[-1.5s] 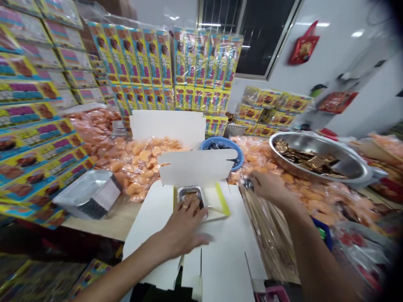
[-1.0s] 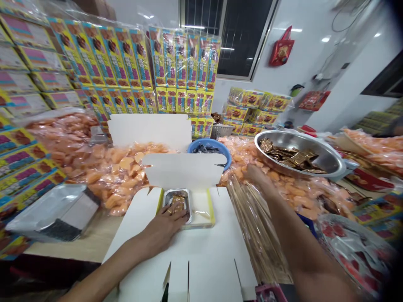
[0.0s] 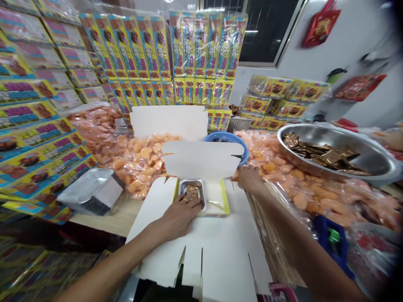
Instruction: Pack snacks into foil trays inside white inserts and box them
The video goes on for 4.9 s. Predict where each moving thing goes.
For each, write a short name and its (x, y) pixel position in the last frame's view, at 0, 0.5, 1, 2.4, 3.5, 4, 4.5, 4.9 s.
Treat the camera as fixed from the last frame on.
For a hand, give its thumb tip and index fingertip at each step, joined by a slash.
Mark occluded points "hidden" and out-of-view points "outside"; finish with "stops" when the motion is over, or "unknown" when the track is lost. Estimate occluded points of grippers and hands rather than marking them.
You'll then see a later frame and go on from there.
wrapped orange snack: hidden (258, 161) (214, 197) (214, 199) stops
left hand: (187, 218)/(204, 209) (189, 218)/(204, 208) (190, 217)/(202, 210) (188, 212)/(200, 211) (190, 217)/(201, 214) (198, 212)/(205, 207) (177, 160)/(172, 153) (179, 183)/(183, 182)
right hand: (241, 175)/(240, 169) (256, 162)/(255, 159) (218, 191)/(219, 182) (320, 182)/(317, 173) (223, 185)/(222, 176) (221, 197)/(216, 197) (238, 165)/(240, 158) (231, 184)/(230, 186)

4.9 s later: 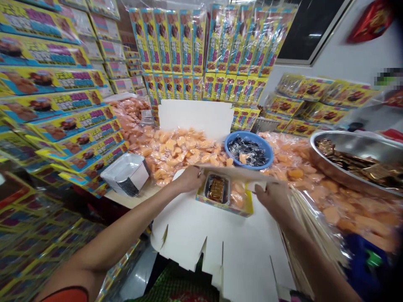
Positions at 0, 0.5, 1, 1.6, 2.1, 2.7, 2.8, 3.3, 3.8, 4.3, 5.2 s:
yellow printed snack box: (227, 191) (229, 200) (226, 194) (229, 194) (228, 193) (226, 192) (227, 192) (229, 192) (227, 194) (221, 190) (239, 194)
left hand: (204, 177)/(208, 177) (210, 208)/(212, 182) (212, 188)/(207, 175) (215, 190)/(208, 176) (209, 186)/(206, 173) (196, 177)/(198, 177) (195, 175)/(198, 177) (202, 178)/(202, 176) (208, 173)/(208, 172) (196, 175)/(201, 166) (230, 194)/(238, 186)
right hand: (257, 185)/(254, 188) (259, 204)/(251, 195) (262, 182)/(265, 187) (262, 190)/(263, 193) (259, 203)/(253, 185) (255, 201)/(253, 188) (255, 202)/(252, 187) (256, 202)/(252, 188) (257, 202)/(252, 189) (255, 203)/(251, 189) (256, 201)/(243, 187)

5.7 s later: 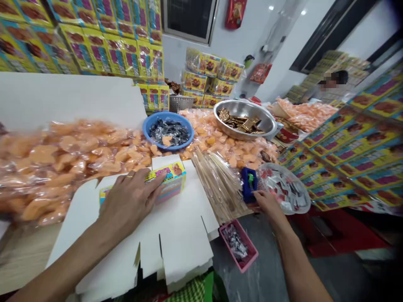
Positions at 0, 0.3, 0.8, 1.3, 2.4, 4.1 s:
yellow printed snack box: (157, 184) (159, 182) (157, 183) (155, 182) (150, 182) (149, 190)
left hand: (157, 186)/(164, 174) (157, 186)/(163, 175) (156, 186)/(160, 184) (155, 191)/(162, 179) (169, 175)/(165, 182) (128, 207)/(131, 195)
right hand: (254, 193)/(251, 195) (255, 193)/(256, 195) (216, 197)/(214, 196) (166, 182)/(175, 167) (167, 186)/(181, 165) (209, 209)/(208, 203)

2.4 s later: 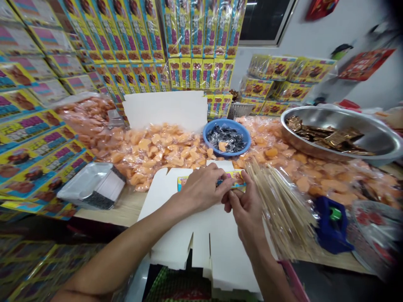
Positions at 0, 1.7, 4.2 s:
yellow and white carton blank: (208, 225) (208, 225) (203, 209)
left hand: (234, 180)/(226, 186) (197, 198)/(200, 189) (155, 205)/(151, 203)
right hand: (229, 190)/(242, 173) (273, 231)/(271, 223) (224, 221)/(218, 206)

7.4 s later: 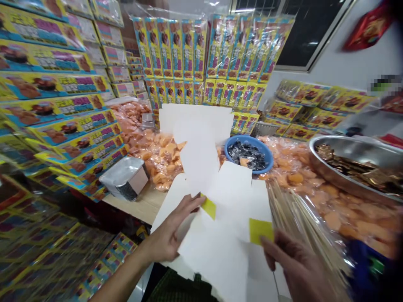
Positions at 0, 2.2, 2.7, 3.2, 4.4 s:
yellow and white carton blank: (224, 216) (237, 205) (222, 209) (224, 194) (252, 186)
left hand: (201, 232)/(204, 195) (195, 183)/(200, 181) (192, 203)/(190, 202) (192, 219)/(196, 216) (215, 227)/(211, 211)
right hand: (257, 237)/(267, 257) (262, 230)/(260, 223) (226, 226)/(229, 224) (232, 221)/(233, 227) (231, 229)/(220, 228)

